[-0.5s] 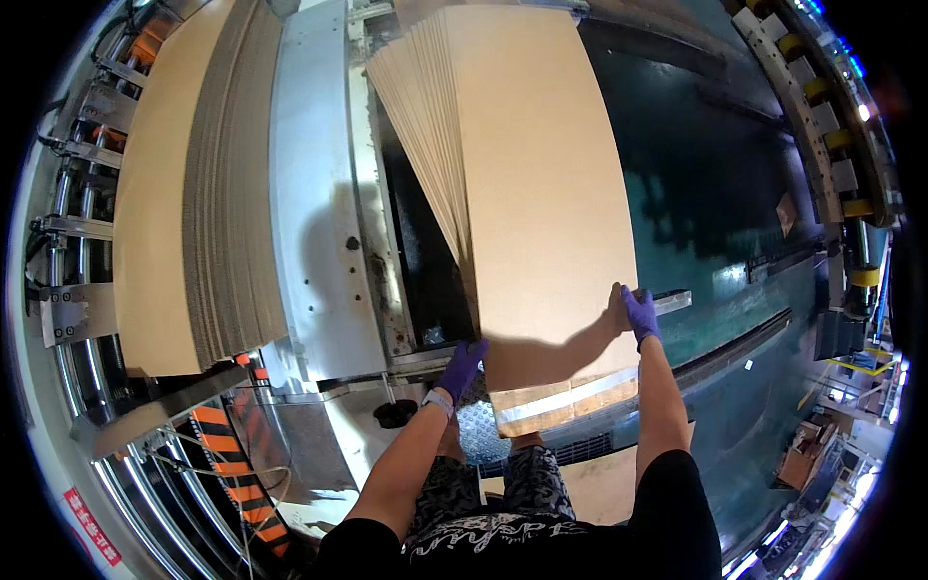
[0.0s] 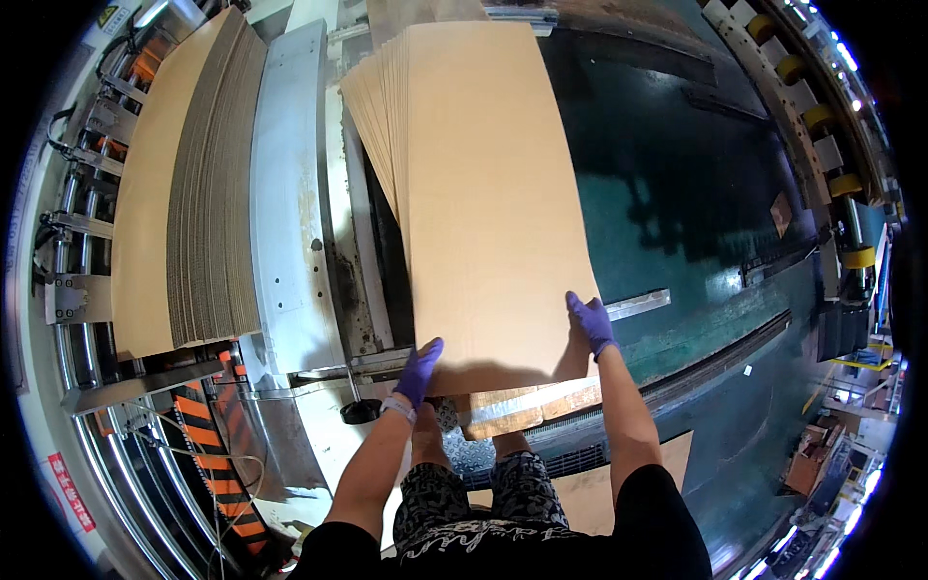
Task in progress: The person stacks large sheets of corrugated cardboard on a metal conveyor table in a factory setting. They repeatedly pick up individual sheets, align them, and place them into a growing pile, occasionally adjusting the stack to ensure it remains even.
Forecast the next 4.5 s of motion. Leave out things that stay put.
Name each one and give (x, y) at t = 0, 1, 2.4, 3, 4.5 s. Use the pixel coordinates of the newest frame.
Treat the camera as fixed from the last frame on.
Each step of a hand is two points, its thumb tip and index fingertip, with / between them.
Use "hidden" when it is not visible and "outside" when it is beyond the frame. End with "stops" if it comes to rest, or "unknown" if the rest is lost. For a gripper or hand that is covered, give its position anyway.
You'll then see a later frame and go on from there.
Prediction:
bundle of corrugated cardboard sheets: (486, 203) (441, 283) (474, 289) (474, 293) (441, 251)
left hand: (436, 348)/(437, 342) (500, 412)/(455, 390) (471, 422)/(469, 364) (462, 415)/(468, 361) (455, 443)/(357, 376)
right hand: (566, 295)/(575, 310) (451, 270)/(486, 191) (485, 266)/(491, 244) (488, 265)/(497, 246) (525, 276)/(509, 280)

